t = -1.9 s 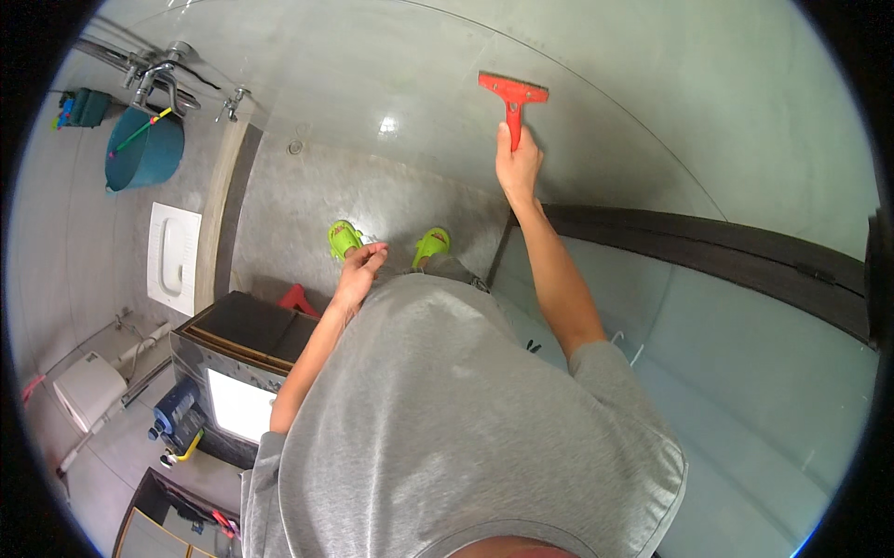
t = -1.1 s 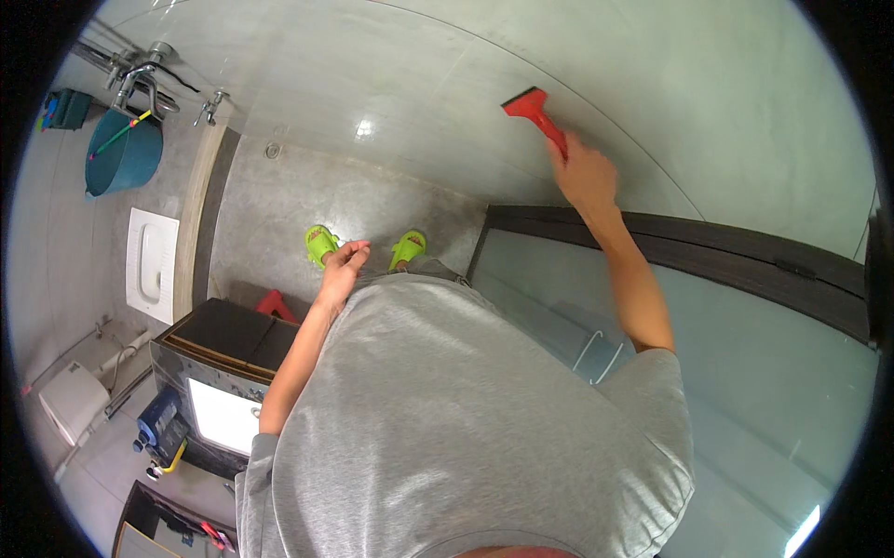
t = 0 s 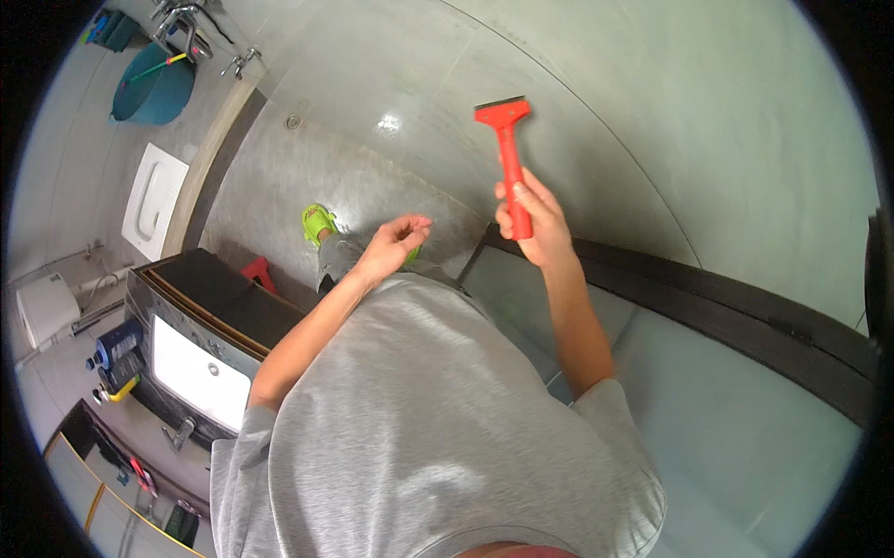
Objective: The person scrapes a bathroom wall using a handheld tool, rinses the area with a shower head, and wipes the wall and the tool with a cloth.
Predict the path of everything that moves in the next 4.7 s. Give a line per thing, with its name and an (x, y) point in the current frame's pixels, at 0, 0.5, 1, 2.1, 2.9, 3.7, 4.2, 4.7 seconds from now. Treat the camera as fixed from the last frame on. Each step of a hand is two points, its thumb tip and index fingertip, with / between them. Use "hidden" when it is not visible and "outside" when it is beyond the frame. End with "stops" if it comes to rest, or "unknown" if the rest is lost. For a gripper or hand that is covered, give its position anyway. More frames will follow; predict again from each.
red scraper: (508, 151) (530, 140) (522, 133) (495, 108) (489, 97) (492, 103) (400, 113) (401, 96)
left hand: (425, 232)/(429, 226) (407, 231)/(412, 224) (398, 218)/(403, 213) (379, 230)/(384, 224) (379, 227)/(385, 221) (390, 232)/(396, 224) (376, 166)/(397, 171) (400, 140)/(412, 143)
right hand: (518, 184)/(502, 163) (541, 166)/(530, 144) (524, 158)/(524, 138) (500, 132)/(503, 116) (495, 121)/(500, 106) (495, 137)/(485, 114) (399, 141)/(387, 127) (390, 84)/(383, 87)

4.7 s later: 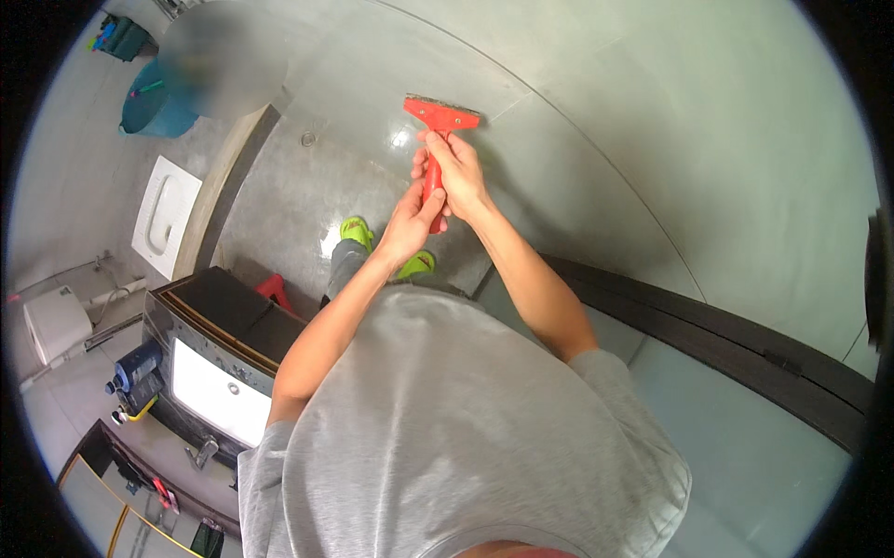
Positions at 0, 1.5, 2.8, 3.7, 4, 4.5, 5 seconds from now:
red scraper: (439, 142) (463, 139) (470, 130) (475, 129) (481, 132) (496, 142) (502, 139)
left hand: (439, 187)/(448, 187) (448, 181)/(447, 165) (460, 172)/(468, 187) (468, 174)/(478, 194) (472, 164)/(495, 187) (483, 169)/(509, 191) (487, 169)/(511, 196)
right hand: (430, 132)/(420, 132) (451, 130)/(446, 147) (460, 120)/(455, 142) (464, 120)/(462, 141) (468, 127)/(466, 142) (484, 137)/(473, 142) (487, 132)/(483, 147)

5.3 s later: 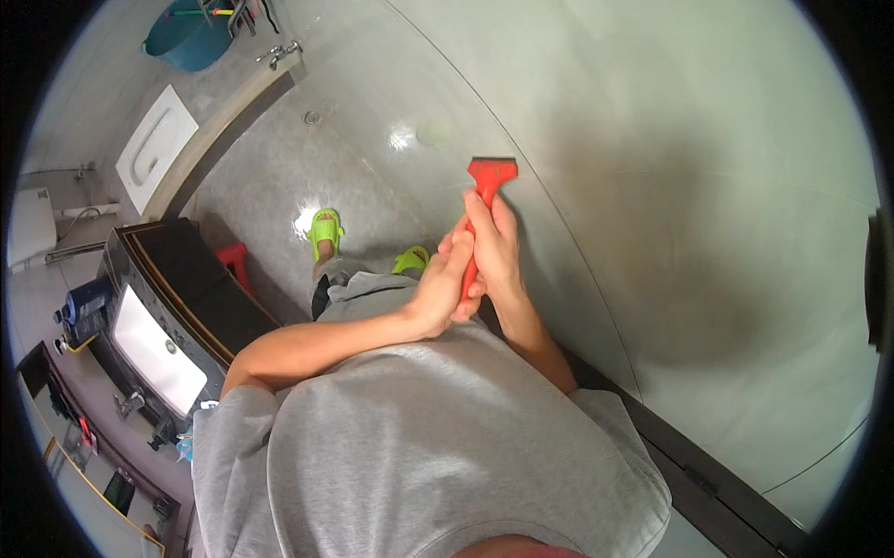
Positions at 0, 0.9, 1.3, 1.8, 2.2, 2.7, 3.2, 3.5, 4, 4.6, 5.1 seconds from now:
red scraper: (485, 204) (449, 151) (461, 161) (404, 112) (441, 173) (397, 75) (444, 164) (385, 79) (386, 121) (391, 193) (458, 233)
left hand: (462, 228)/(480, 262) (439, 183)/(461, 212) (441, 183)/(467, 211) (390, 133)/(411, 162) (424, 189)/(442, 220) (393, 112)/(421, 116) (430, 193)/(454, 218) (381, 101)/(407, 119) (378, 173)/(387, 156) (372, 229)/(375, 231) (434, 263)/(438, 272)
right hand: (474, 193)/(466, 207) (442, 146)/(438, 164) (443, 148)/(442, 164) (393, 108)/(395, 124) (430, 167)/(430, 177) (384, 82)/(384, 93) (434, 166)/(434, 176) (375, 83)/(379, 94) (355, 136)/(360, 127) (366, 192)/(373, 179) (447, 237)/(437, 224)

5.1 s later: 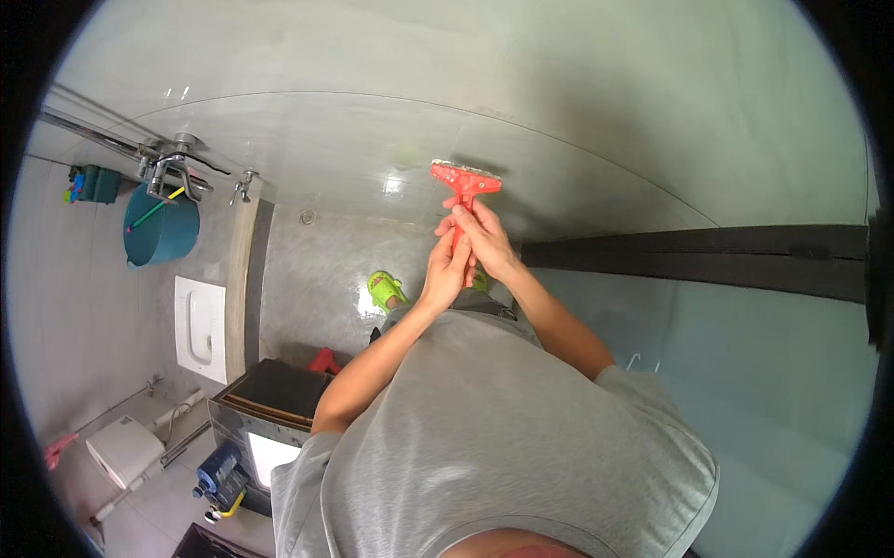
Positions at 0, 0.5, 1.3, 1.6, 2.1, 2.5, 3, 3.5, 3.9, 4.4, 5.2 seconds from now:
red scraper: (465, 199) (452, 170) (455, 163) (456, 161) (434, 200) (460, 216) (568, 217) (656, 206) (676, 172) (670, 170) (651, 178)
left hand: (465, 234)/(474, 239) (452, 195)/(469, 210) (461, 190)/(468, 183) (464, 187)/(470, 182) (448, 220)/(463, 221) (462, 239)/(483, 240) (568, 234)/(590, 242) (580, 296)/(575, 288) (578, 302)/(575, 292) (584, 300)/(579, 290) (576, 324)/(574, 314)
right hand: (457, 207)/(446, 205) (447, 176)/(440, 180) (452, 169)/(444, 171) (452, 165)/(444, 168) (431, 215)/(426, 203) (459, 234)/(444, 212) (577, 230)/(548, 200) (655, 229)/(658, 202) (685, 187)/(687, 176) (680, 184)/(686, 180) (658, 192)/(665, 194)

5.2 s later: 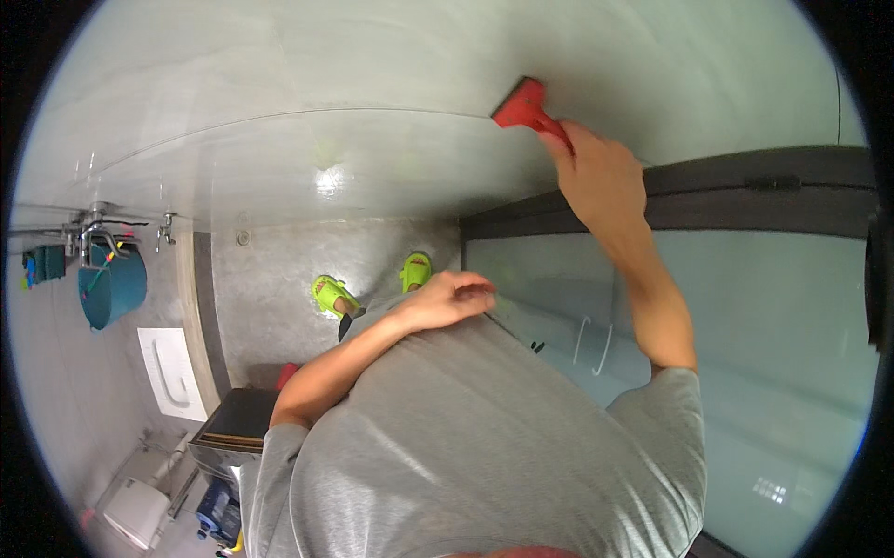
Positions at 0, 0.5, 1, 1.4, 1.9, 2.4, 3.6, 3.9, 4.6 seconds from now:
red scraper: (539, 121) (494, 188) (539, 150) (395, 206) (297, 380) (269, 437) (281, 404) (288, 403) (303, 387)
white wipe cloth: hidden hidden hidden hidden hidden hidden (481, 457) (454, 411) (381, 457)
left hand: (491, 305)/(491, 291) (505, 187)/(526, 198) (540, 140)/(555, 156) (420, 208)/(425, 204) (309, 373)/(308, 357) (337, 428)/(336, 423) (481, 451)/(487, 450) (476, 393)/(482, 392) (377, 491)/(372, 485)
right hand: (548, 136)/(564, 136) (534, 222)/(518, 182) (569, 194)/(570, 158) (468, 236)/(448, 189) (333, 374)/(296, 366) (294, 432)/(279, 426) (302, 394)/(286, 392) (309, 394)/(293, 391) (326, 379)/(309, 379)

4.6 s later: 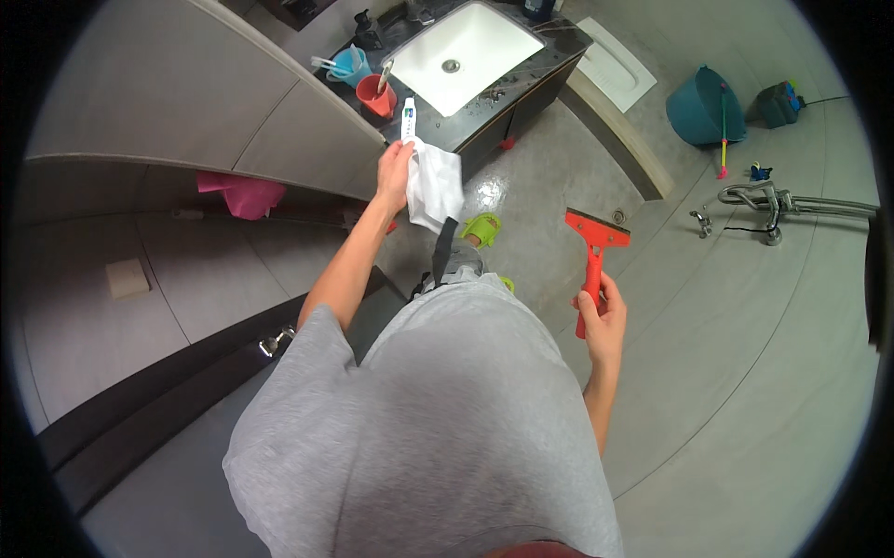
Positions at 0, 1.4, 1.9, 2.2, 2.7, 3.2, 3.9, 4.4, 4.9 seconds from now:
red scraper: (594, 264) (590, 247) (582, 251) (584, 242) (594, 266) (615, 326) (603, 378) (594, 390) (574, 473)
white wipe cloth: (434, 186) (425, 129) (425, 129) (425, 129) (425, 129) (425, 129) (425, 129) hidden hidden
white wipe cloth: hidden (412, 123) (472, 117) (615, 181) (626, 243) (616, 258) (637, 332) (611, 356) (620, 357)
left hand: (412, 143)/(420, 144) (412, 115)/(400, 89) (470, 87)/(464, 90) (613, 183)/(607, 183) (630, 247)/(621, 243) (622, 254)/(615, 251) (657, 305)/(654, 328) (609, 367)/(606, 364) (631, 358)/(626, 357)
right hand: (584, 292)/(589, 271) (579, 277)/(586, 256) (573, 283)/(580, 258) (576, 278)/(584, 259) (581, 297)/(591, 282) (586, 348)/(606, 340) (581, 400)/(608, 399) (570, 410)/(594, 412) (551, 479)/(567, 482)

